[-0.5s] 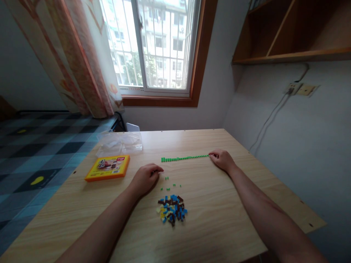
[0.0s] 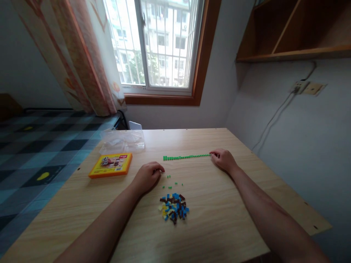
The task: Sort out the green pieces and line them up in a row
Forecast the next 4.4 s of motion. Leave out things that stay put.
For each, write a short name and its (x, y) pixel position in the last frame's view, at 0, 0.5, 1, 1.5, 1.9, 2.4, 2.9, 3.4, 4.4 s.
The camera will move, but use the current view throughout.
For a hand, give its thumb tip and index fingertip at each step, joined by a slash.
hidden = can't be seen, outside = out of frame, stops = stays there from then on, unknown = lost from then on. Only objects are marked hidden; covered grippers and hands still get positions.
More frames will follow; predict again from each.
small green brick: (170, 177) (170, 177) (179, 174) (207, 162) (212, 155) stops
small green brick: (168, 177) (168, 177) (168, 177) (168, 177) (168, 177) (168, 177) (168, 177) (168, 177) (186, 173)
left hand: (158, 172)/(164, 174) (160, 175)/(168, 177) (162, 174)/(168, 178) (162, 173)/(167, 177) (162, 173)/(168, 177) (162, 173)/(168, 176) (162, 173)/(168, 177) (162, 173)/(169, 176) (165, 174)/(171, 177)
right hand: (212, 155)/(209, 155) (177, 184)/(170, 178) (183, 178)/(179, 177) (210, 163)/(208, 165) (214, 155)/(211, 155) (214, 155)/(212, 155) (214, 154)/(211, 155) (214, 154)/(212, 154) (189, 175)/(188, 178)

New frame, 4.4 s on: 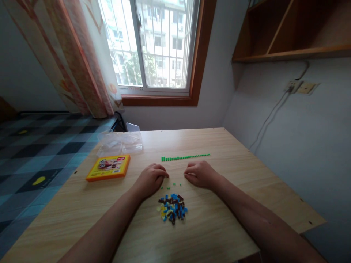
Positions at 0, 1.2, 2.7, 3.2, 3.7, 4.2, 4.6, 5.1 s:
small green brick: (184, 174) (211, 154) stops
small green brick: (162, 188) (162, 188) (162, 188) (163, 188) (163, 179) stops
right hand: (188, 175)/(187, 178) (213, 154)/(211, 154) (190, 161)/(190, 163) (186, 170)/(185, 173) (182, 178)/(181, 181) (183, 179)/(180, 181) (173, 187)/(171, 189) (171, 189)/(171, 191)

